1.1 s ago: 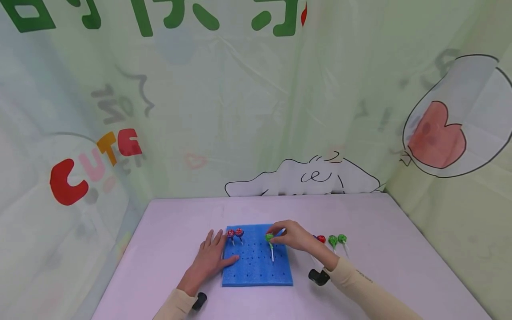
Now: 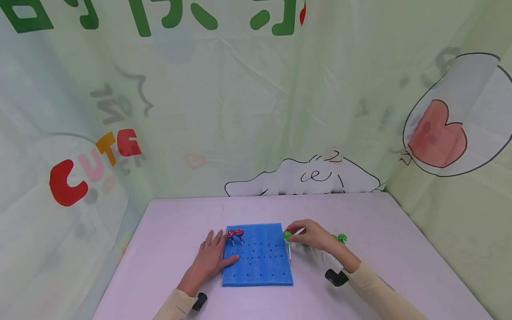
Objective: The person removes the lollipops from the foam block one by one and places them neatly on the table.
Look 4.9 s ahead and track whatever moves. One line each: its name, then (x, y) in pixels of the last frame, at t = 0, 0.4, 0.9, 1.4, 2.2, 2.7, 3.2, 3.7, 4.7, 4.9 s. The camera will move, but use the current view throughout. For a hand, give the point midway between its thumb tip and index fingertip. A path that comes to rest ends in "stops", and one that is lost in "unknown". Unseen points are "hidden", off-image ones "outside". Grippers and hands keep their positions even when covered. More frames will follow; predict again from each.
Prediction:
green lollipop: (287, 236) (296, 234) (304, 233) (311, 232) (323, 233) (329, 233) (336, 232) (341, 231) (351, 235) (352, 237)
right hand: (299, 236) (307, 233) (316, 233) (321, 232) (333, 233) (340, 233) (346, 232) (352, 231) (363, 234) (363, 236)

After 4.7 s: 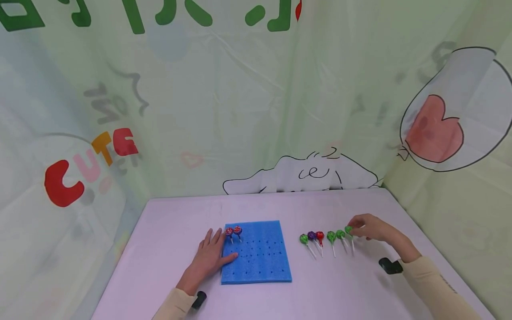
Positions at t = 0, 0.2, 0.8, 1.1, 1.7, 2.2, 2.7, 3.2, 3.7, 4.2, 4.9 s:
right hand: (361, 230) (361, 232) (360, 233) (360, 232) (360, 227) (344, 223) (323, 224) (306, 220) (286, 223) (267, 231) (250, 230)

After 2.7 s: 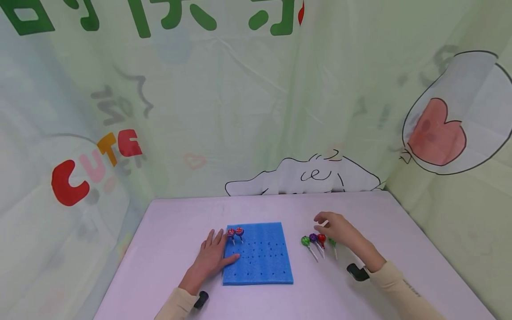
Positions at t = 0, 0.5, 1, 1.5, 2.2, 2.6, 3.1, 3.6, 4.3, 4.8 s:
purple lollipop: (239, 232) (239, 232) (239, 232) (239, 232) (239, 232) (240, 232) (241, 228) (247, 230) (255, 232) (261, 232)
right hand: (325, 226) (308, 222) (288, 224) (269, 232) (251, 231) (251, 231) (252, 228) (258, 229) (265, 232) (273, 232)

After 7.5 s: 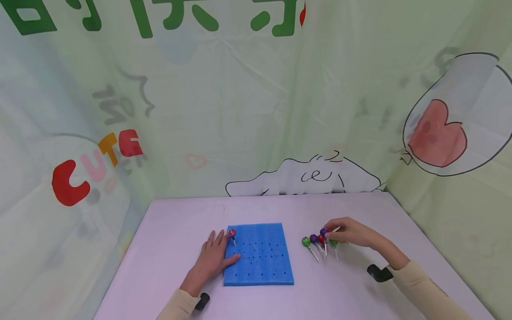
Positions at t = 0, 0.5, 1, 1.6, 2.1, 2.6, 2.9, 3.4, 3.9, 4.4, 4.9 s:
purple lollipop: (323, 232) (334, 234) (343, 233) (354, 232) (363, 231) (370, 230) (371, 229) (368, 228) (361, 231) stops
right hand: (335, 234) (345, 236) (354, 235) (365, 233) (375, 232) (383, 232) (384, 232) (380, 230) (374, 234) stops

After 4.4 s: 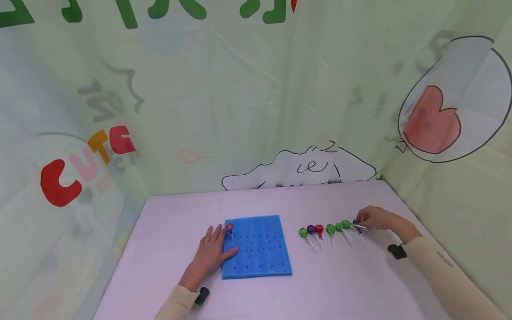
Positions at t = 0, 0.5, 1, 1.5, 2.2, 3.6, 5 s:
right hand: (370, 224) (370, 224) (366, 222) (350, 216) (319, 214) (273, 223) (240, 226)

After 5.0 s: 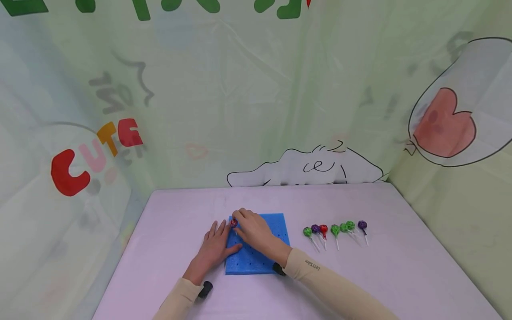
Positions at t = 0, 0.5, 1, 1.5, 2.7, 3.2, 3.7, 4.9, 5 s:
purple lollipop: (234, 224) (233, 221) (235, 218) (244, 221) (274, 221) (290, 219) (301, 217) (329, 218) (331, 218)
right hand: (245, 223) (244, 221) (246, 218) (255, 222) (285, 221) (301, 220) (312, 217) (339, 220) (342, 220)

